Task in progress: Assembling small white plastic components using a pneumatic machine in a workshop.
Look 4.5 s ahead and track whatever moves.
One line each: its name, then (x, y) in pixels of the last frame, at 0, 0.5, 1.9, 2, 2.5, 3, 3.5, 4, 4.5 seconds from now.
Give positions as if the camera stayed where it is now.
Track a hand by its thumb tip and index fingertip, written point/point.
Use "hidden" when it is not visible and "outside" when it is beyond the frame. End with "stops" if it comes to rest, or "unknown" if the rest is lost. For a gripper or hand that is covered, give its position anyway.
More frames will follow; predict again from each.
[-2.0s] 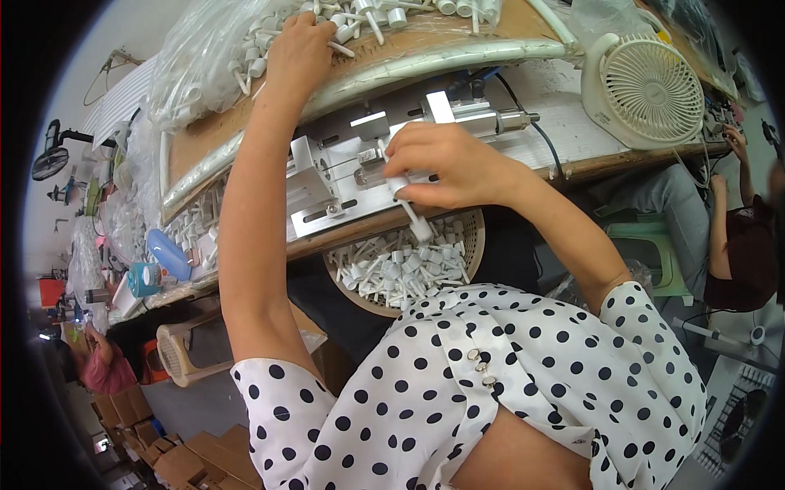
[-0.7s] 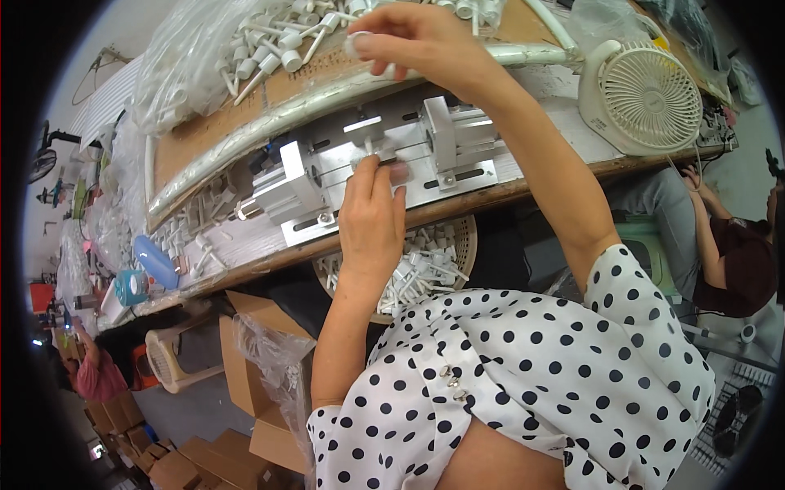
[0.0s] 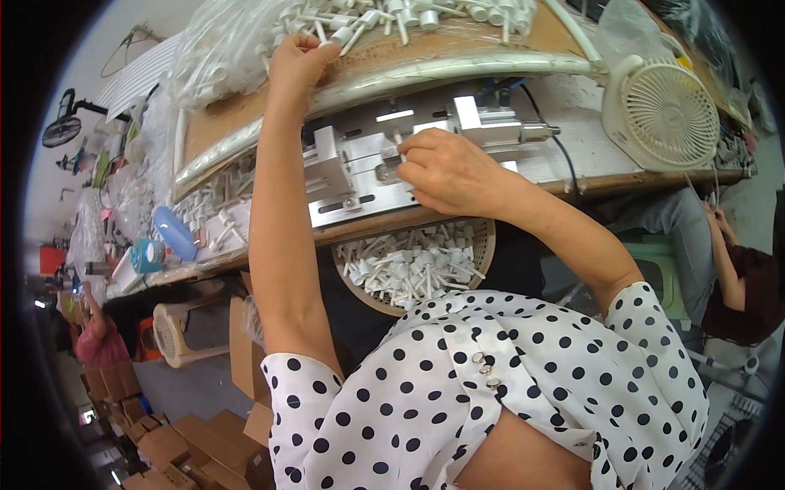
white applicator wand: (400, 145) (416, 188) hidden hidden hidden hidden hidden hidden hidden
white applicator wand: (329, 40) (384, 172) hidden hidden hidden hidden hidden hidden hidden
white applicator wand: hidden hidden (398, 142) (397, 143) (418, 198) hidden hidden hidden hidden
white applicator wand: hidden hidden (357, 24) (354, 26) (389, 160) (396, 139) hidden hidden hidden
white applicator wand: hidden hidden hidden hidden (424, 16) (420, 71) (403, 153) (402, 172) hidden
white applicator wand: hidden hidden hidden hidden hidden hidden (306, 42) (302, 119) (399, 145)
left hand: (331, 47)/(319, 46) (392, 190)/(388, 169) (348, 36)/(349, 29) (342, 41)/(340, 34) (401, 175)/(393, 165) (423, 178)/(416, 167) (326, 44)/(292, 51) (325, 131)/(313, 110) (405, 197)/(412, 171)
right hand: (415, 184)/(419, 180) (362, 47)/(358, 42) (410, 188)/(416, 177) (409, 190)/(413, 177) (421, 19)/(429, 12) (424, 84)/(420, 69) (419, 194)/(419, 180) (410, 139)/(404, 121) (454, 40)/(456, 29)

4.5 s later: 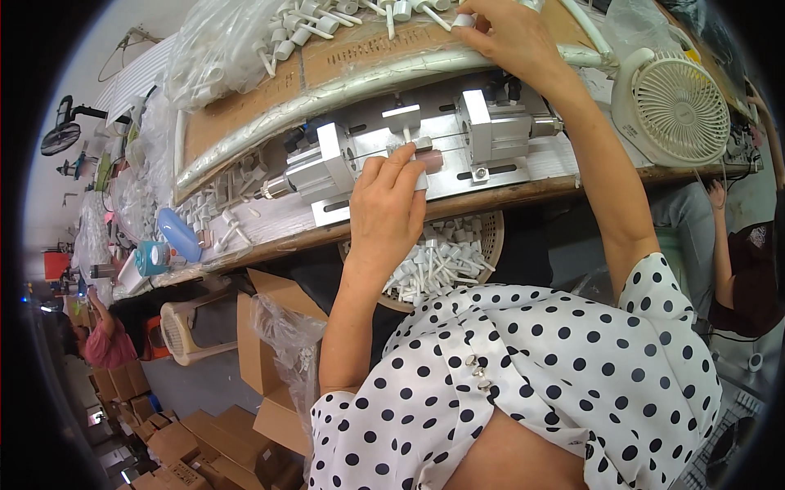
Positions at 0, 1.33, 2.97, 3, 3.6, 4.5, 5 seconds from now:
white applicator wand: (462, 22) (407, 135) hidden hidden hidden hidden hidden
white applicator wand: hidden hidden (407, 142) (406, 140) (408, 193) hidden hidden
white applicator wand: hidden hidden hidden hidden (444, 175) (412, 173) (440, 215)
left hand: (415, 193)/(422, 166) (312, 36)/(303, 32) (429, 189)/(421, 165) (429, 185)/(421, 161) (412, 200)/(410, 187) (431, 288)/(424, 284) (436, 288)/(424, 288)
right hand: (464, 29)/(465, 18) (422, 182)/(424, 176) (462, 39)/(478, 35) (462, 39)/(477, 35) (446, 182)/(440, 157) (421, 179)/(422, 163) (441, 239)/(442, 211)

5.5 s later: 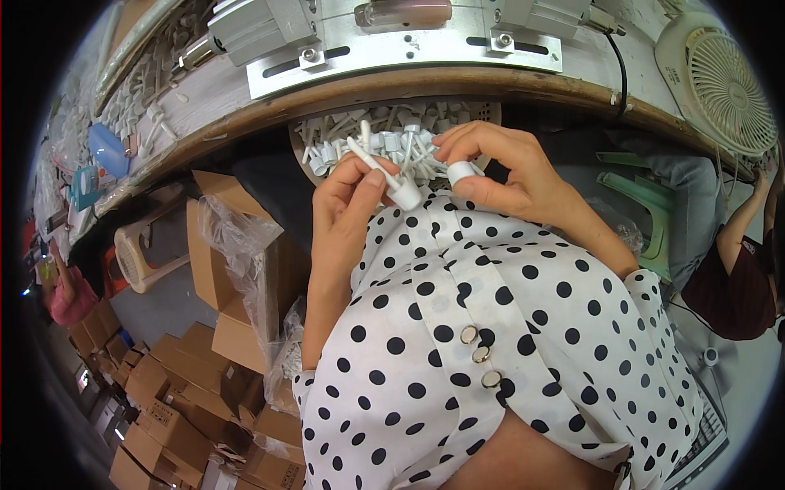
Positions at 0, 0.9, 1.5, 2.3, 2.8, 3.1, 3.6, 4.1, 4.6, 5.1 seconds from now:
white applicator wand: (461, 174) (456, 159) (443, 161) hidden hidden hidden hidden hidden hidden hidden
pair of white applicator wands: (390, 179) (392, 186) (362, 188) (379, 194) (407, 204) (409, 208) (406, 205) (412, 212) (419, 220) hidden
left hand: (375, 173)/(388, 171) (372, 179)/(406, 200) (322, 191)/(384, 208) (342, 183)/(382, 220) (380, 194)/(427, 221) (375, 196)/(424, 213) (374, 192)/(418, 221) (393, 210)/(433, 228) (430, 227)/(428, 218) (374, 178)/(352, 154)
right hand: (456, 188)/(455, 167) (447, 170)/(447, 147) (434, 172)/(435, 152) (425, 163)/(410, 138) (413, 180)/(387, 166) (416, 183)/(389, 171) (415, 178)/(385, 163) (420, 189)/(392, 171) (422, 201)/(392, 174) (470, 176)/(461, 160)

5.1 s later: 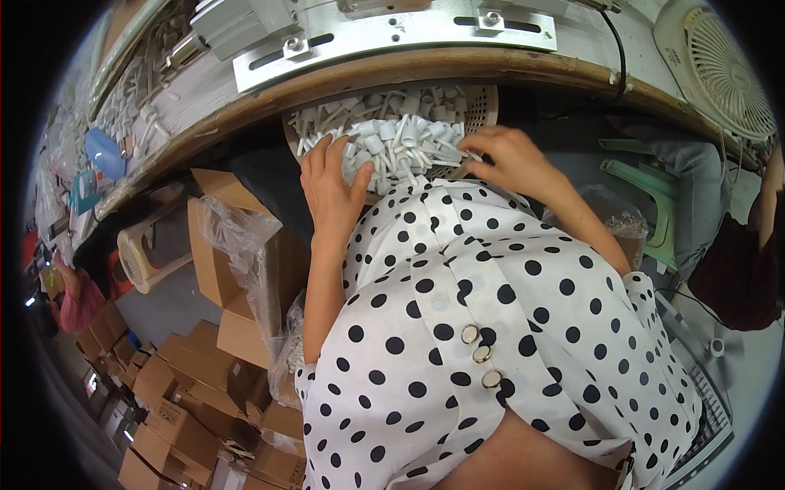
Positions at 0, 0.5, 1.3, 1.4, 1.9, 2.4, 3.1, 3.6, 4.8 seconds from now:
round beige basket of white parts: (390, 135) (388, 137) (382, 141) (385, 138) (376, 124) stops
left hand: (370, 166)/(347, 142) (337, 176)/(305, 157) (284, 110)/(271, 102) (287, 111)/(278, 101) (239, 91)/(237, 75) unknown
right hand: (469, 161)/(459, 145) (443, 150)/(432, 146) (461, 156)/(454, 167) (462, 161)/(458, 172) unknown

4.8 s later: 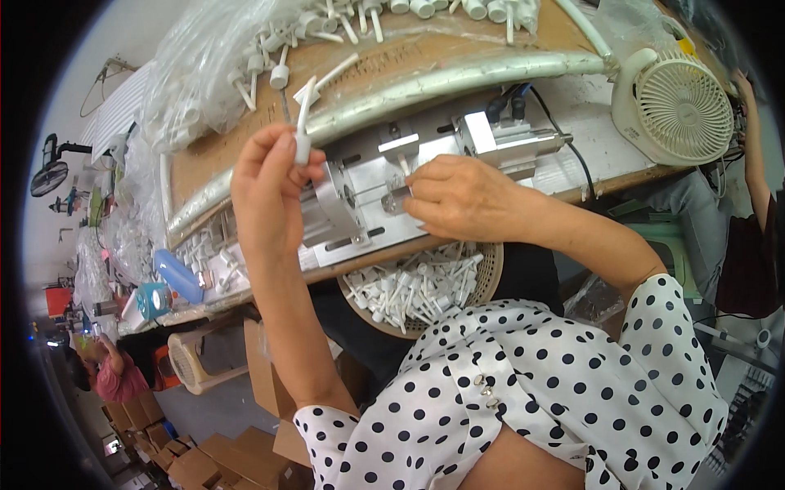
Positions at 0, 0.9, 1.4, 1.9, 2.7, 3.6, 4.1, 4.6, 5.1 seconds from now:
white applicator wand: (302, 127) (401, 166) (440, 243) hidden hidden hidden hidden hidden hidden
white applicator wand: (323, 82) (323, 82) (321, 74) (322, 180) (406, 161) hidden hidden hidden hidden
white applicator wand: hidden hidden (432, 198) (404, 161) hidden hidden hidden hidden hidden
white applicator wand: hidden hidden hidden hidden (415, 49) (403, 158) (411, 219) hidden hidden
white applicator wand: hidden hidden hidden hidden hidden (271, 76) (395, 177) (406, 161) hidden
white applicator wand: hidden hidden hidden hidden hidden hidden hidden (411, 34) (407, 172)
left hand: (286, 138)/(293, 129) (435, 205)/(423, 191) (311, 75)/(305, 55) (326, 205)/(320, 185) (433, 208)/(426, 189) (287, 73)/(277, 67) (427, 215)/(407, 200) (437, 205)/(425, 189) (292, 61)/(302, 43)
right hand: (426, 212)/(431, 204) (453, 34)/(445, 19) (443, 222)/(428, 200) (424, 210)/(410, 195) (410, 47)/(428, 39) (423, 221)/(423, 200) outside (438, 42)/(418, 27) (433, 231)/(421, 213)

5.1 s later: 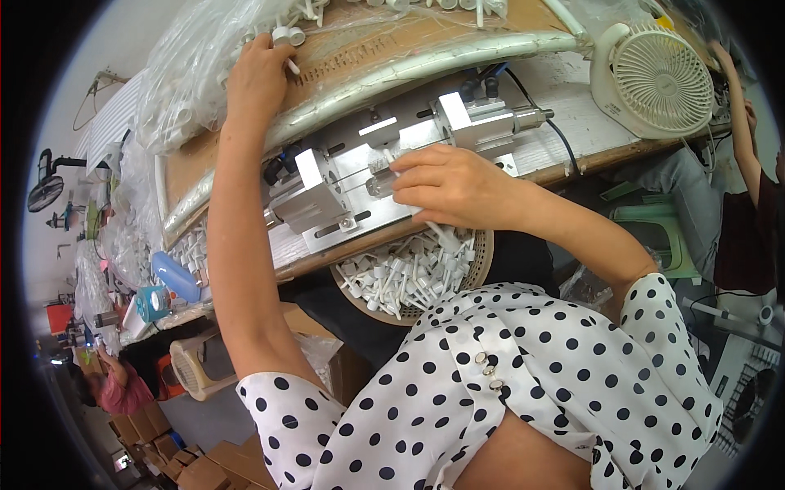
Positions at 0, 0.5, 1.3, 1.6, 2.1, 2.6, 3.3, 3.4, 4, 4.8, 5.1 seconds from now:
white applicator wand: (391, 160) (407, 184) hidden hidden hidden hidden hidden hidden hidden hidden hidden
white applicator wand: (287, 56) (294, 154) (389, 149) (388, 150) (388, 151) (354, 203) (360, 228) (376, 227) (400, 242) (380, 288) (184, 343)
white applicator wand: hidden hidden (399, 59) (414, 72) (453, 120) (392, 149) hidden hidden hidden hidden hidden
left hand: (278, 63)/(287, 46) (307, 159)/(299, 138) (423, 198)/(410, 171) (422, 199)/(410, 173) (421, 194)/(409, 169) (370, 232)/(353, 202) (334, 254)/(350, 218) (341, 248)/(364, 215) (382, 261)/(386, 223) (370, 300)/(378, 274) (200, 340)/(188, 331)
right hand: (420, 217)/(407, 198) (398, 151)/(385, 136) (403, 68)/(396, 50) (419, 92)/(415, 70) (463, 144)/(461, 114) (418, 205)/(407, 187) (379, 190)/(381, 180) (375, 165)/(371, 180) (391, 183)/(383, 199) (398, 259)/(395, 251) (407, 239)/(399, 230)

